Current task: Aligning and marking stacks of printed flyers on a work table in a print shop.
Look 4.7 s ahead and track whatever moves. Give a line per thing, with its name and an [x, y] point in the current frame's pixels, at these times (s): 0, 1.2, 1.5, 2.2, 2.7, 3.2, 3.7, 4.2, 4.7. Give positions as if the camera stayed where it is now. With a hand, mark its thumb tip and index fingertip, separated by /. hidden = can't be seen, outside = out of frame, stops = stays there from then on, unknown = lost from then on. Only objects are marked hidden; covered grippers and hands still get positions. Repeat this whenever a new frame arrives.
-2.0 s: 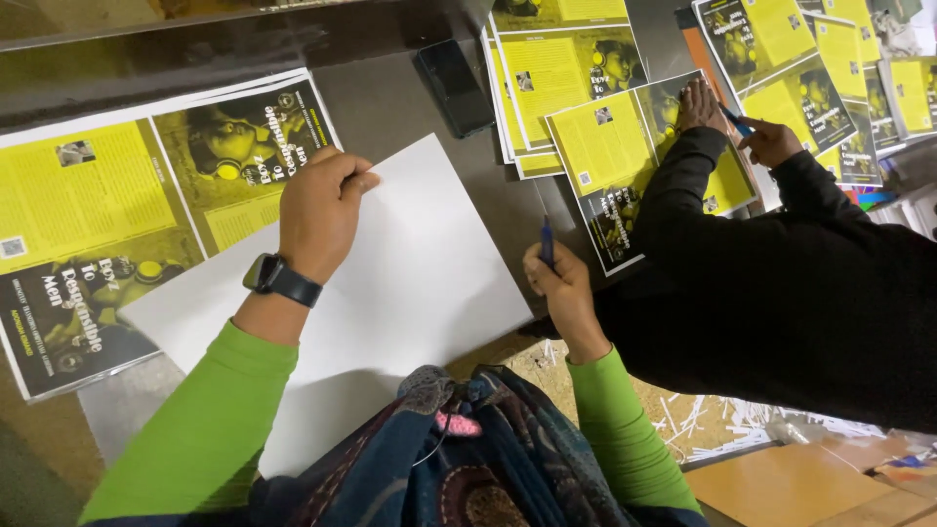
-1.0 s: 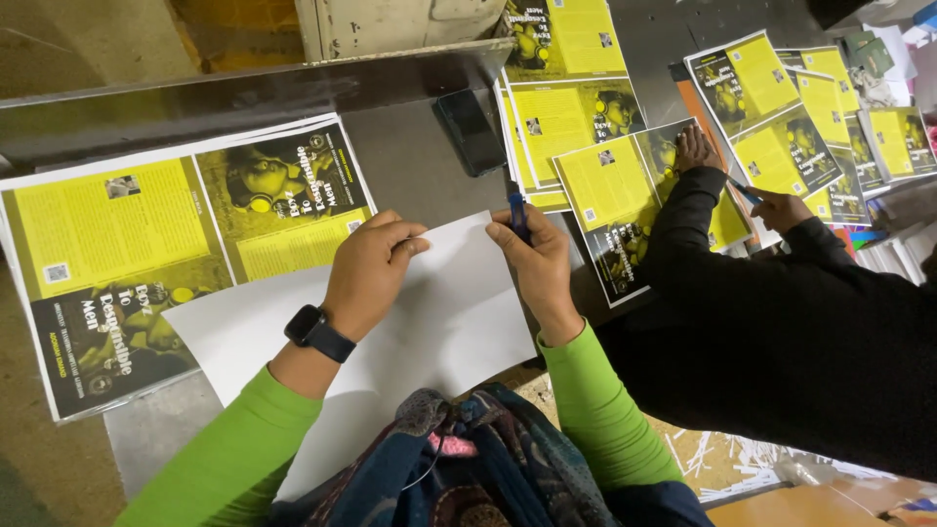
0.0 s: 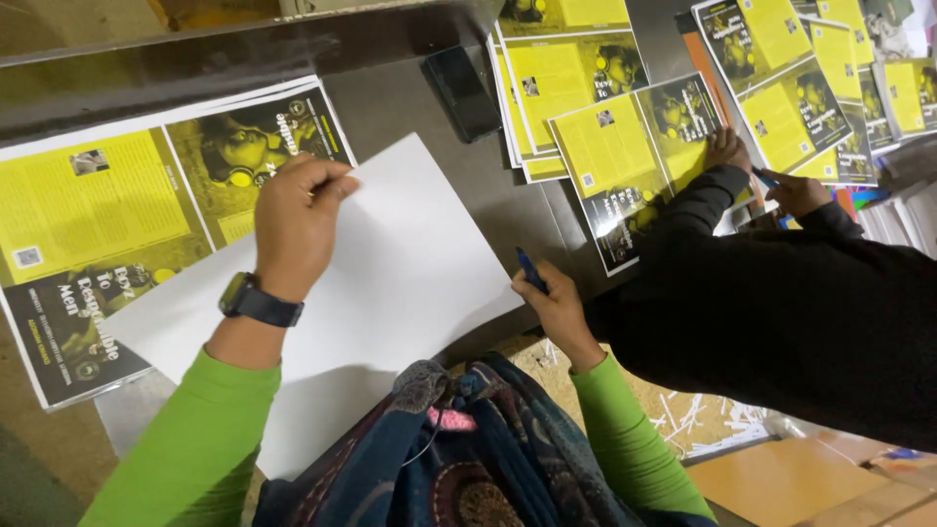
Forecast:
blue craft knife: [530, 272] [563, 257] [576, 281] [480, 214] [456, 185] [485, 227] [527, 283] [559, 330] [568, 305]
yellow and black flyer sheet with white back: [329, 305] [359, 330] [332, 318] [344, 311] [339, 308] [339, 308] [339, 308] [339, 308] [360, 307]
left hand: [359, 181]/[355, 182] [391, 213]/[384, 211] [378, 189]/[371, 183] [401, 220]/[418, 181] [402, 216]/[419, 176] [408, 215]/[419, 177] [408, 214]/[420, 177] [399, 224]/[418, 177] [387, 206]/[417, 165]
right hand: [510, 285]/[513, 284] [531, 266]/[532, 266] [550, 291]/[556, 283] [481, 226]/[479, 204] [463, 196]/[452, 180] [494, 236]/[482, 222] [526, 288]/[517, 272] [555, 335]/[546, 315] [565, 310]/[565, 296]

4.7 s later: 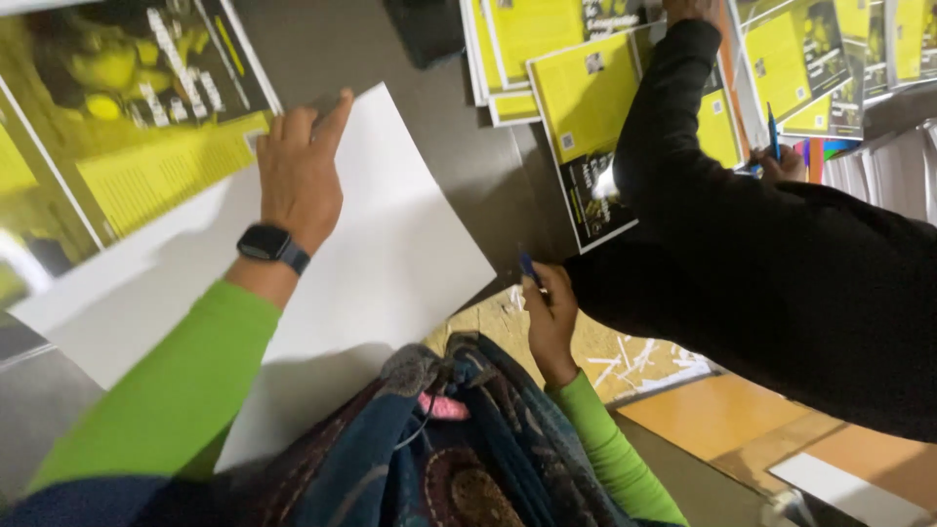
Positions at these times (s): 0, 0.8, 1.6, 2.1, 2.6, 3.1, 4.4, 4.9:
blue craft knife: [531, 274] [478, 202] [558, 316] [537, 255] [399, 256] [454, 216] [542, 249] [547, 255]
yellow and black flyer sheet with white back: [278, 285] [224, 285] [233, 247] [79, 251] outside [73, 121] outside outside
left hand: [312, 154]/[349, 100] [255, 116]/[268, 70] [194, 89]/[192, 25] unknown
right hand: [528, 280]/[528, 263] [455, 214]/[458, 209] [538, 311]/[546, 271] [499, 260]/[518, 220] [377, 249]/[352, 234] [405, 227]/[423, 223] [520, 244]/[521, 231] [526, 251]/[524, 238]

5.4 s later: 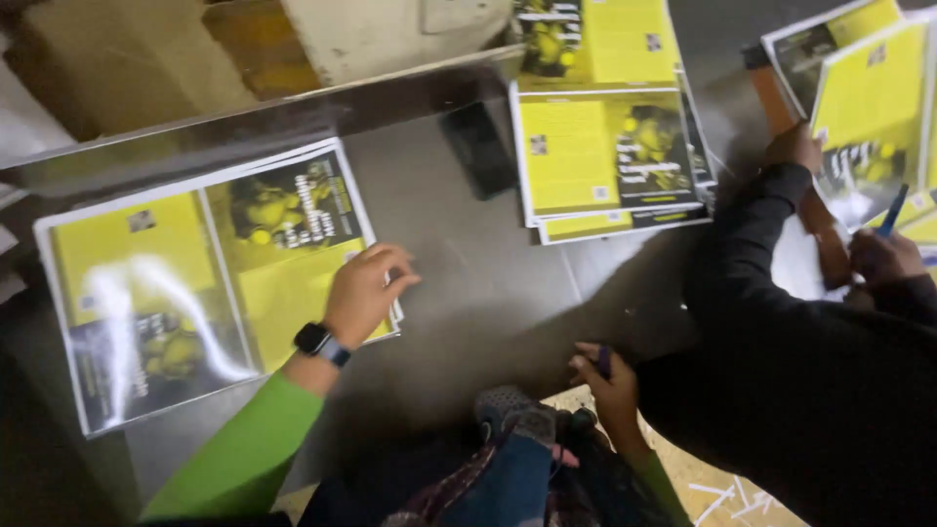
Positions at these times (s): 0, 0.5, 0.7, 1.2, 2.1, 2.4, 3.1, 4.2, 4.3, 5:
blue craft knife: [603, 362] [552, 345] [536, 351] [499, 355] [463, 363] [525, 359] [507, 273] [454, 219] [457, 224] [493, 317]
yellow and black flyer sheet with white back: [220, 278] [220, 278] [78, 342] [52, 363] outside outside [301, 335] [292, 326] stops
left hand: [419, 279]/[410, 281] [349, 353]/[336, 317] [350, 359]/[339, 335] [346, 355]/[340, 356] [175, 440]/[179, 425] [167, 289]/[167, 288] [425, 272]/[425, 225] [437, 284]/[436, 221] [439, 286]/[437, 221] [459, 305]/[435, 217]
right hand: [578, 359]/[580, 345] [528, 348]/[528, 333] [513, 355]/[512, 340] [469, 359]/[470, 344] [415, 367]/[424, 351] [470, 349]/[478, 349] [502, 288]/[510, 270] [455, 231]/[449, 214] [459, 237]/[452, 219] [492, 324]/[491, 310]

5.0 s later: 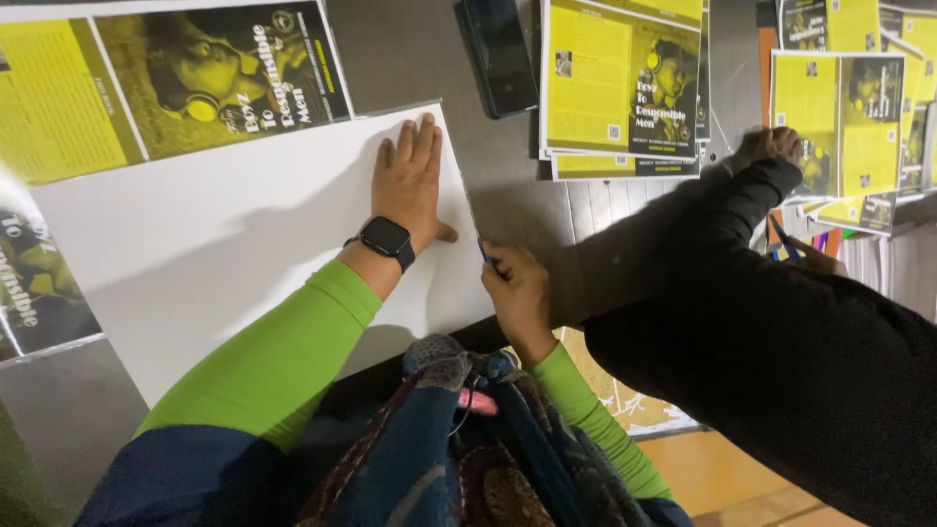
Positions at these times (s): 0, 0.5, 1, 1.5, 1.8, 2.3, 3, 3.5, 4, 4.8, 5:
blue craft knife: [489, 258] [512, 328] [523, 349] [506, 303] [512, 294] [517, 327] [589, 363] [567, 332] [594, 355] [584, 317] [535, 243]
yellow and black flyer sheet with white back: [263, 261] [263, 261] [292, 263] [298, 270] [296, 289] [226, 354] hidden hidden hidden [358, 258] [332, 217]
left hand: [451, 241]/[436, 133] [456, 239]/[436, 129] [441, 242]/[430, 147] [187, 389]/[166, 385] [198, 401]/[141, 379] [67, 382]/outside [379, 382]/[401, 398] [274, 496]/[312, 474] unknown
right hand: [487, 266]/[487, 250] [505, 336]/[503, 314] [516, 354]/[524, 331] [493, 306]/[500, 290] [501, 307]/[498, 287] [482, 317]/[485, 314] [505, 353]/[515, 348] [524, 321]/[529, 327] [583, 354]/[580, 345] [579, 322]/[578, 301] [518, 251]/[527, 228]

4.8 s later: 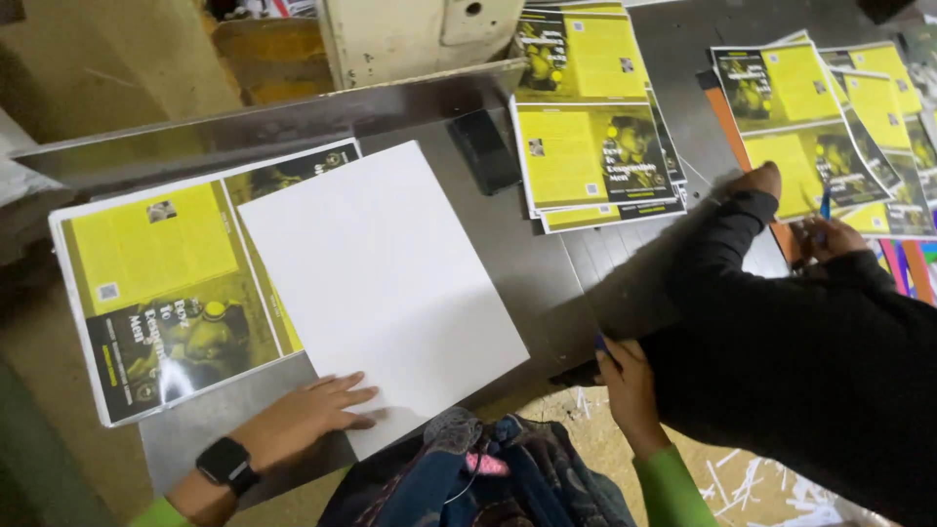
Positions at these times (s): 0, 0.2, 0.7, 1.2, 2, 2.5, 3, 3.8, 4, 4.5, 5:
blue craft knife: [605, 348] [542, 285] [439, 173] [432, 164] [434, 174] [464, 225] [502, 293] [548, 382] [550, 390] [541, 314] [489, 162]
yellow and black flyer sheet with white back: [384, 293] [364, 266] [364, 266] [364, 266] [364, 266] [364, 266] [364, 266] [364, 266] [364, 266] [393, 313] [395, 312]
left hand: [313, 418]/[379, 414] [368, 319]/[391, 314] [414, 223]/[421, 171] [418, 219]/[418, 181] [415, 224]/[420, 181] [425, 238]/[422, 173] [454, 259]/[424, 171] [451, 256]/[420, 166] [450, 257]/[418, 167] [407, 183]/[392, 165] [447, 175]/[445, 184]
right hand: [599, 353]/[596, 335] [528, 294]/[532, 274] [440, 187]/[440, 170] [431, 178]/[425, 159] [438, 187]/[431, 172] [464, 238]/[459, 223] [502, 303]/[494, 283] [543, 386]/[536, 367] [545, 395]/[541, 377] [525, 314]/[527, 305] [467, 173]/[473, 173]

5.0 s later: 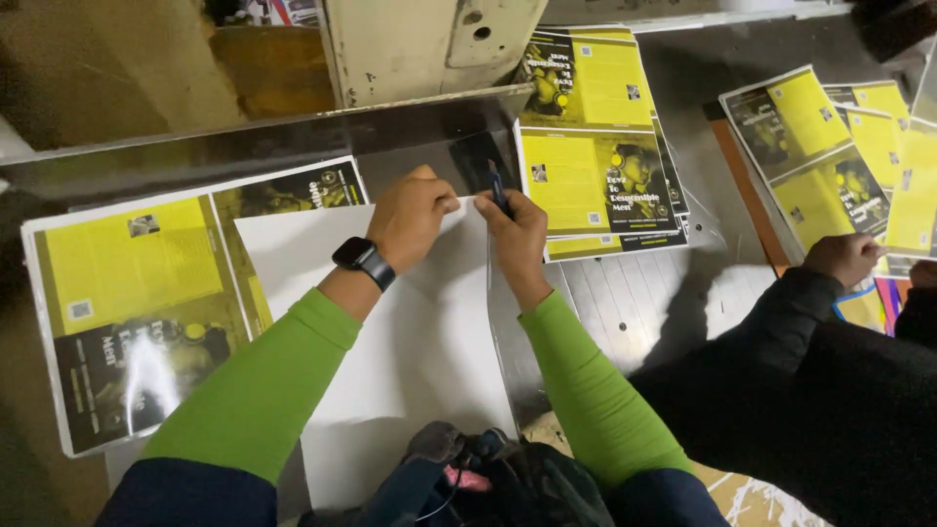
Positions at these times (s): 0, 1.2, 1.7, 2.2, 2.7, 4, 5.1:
blue craft knife: [498, 190] hidden hidden [548, 377] [639, 369] [675, 358] [616, 332]
yellow and black flyer sheet with white back: [392, 351] [391, 322] [387, 320] [405, 265] [511, 243] [479, 301] [219, 251]
left hand: [454, 202]/[451, 211] [267, 295]/[265, 281] [347, 408]/[333, 405] [326, 321]/[354, 302] [393, 342]/[388, 320] [407, 239]/[370, 244] [242, 396]/[272, 318]
right hand: [474, 200]/[480, 200] [616, 497]/[629, 463] [479, 419]/[478, 393] [522, 356]/[529, 358] [603, 349]/[614, 360] [652, 342]/[657, 337] [613, 329]/[610, 307]

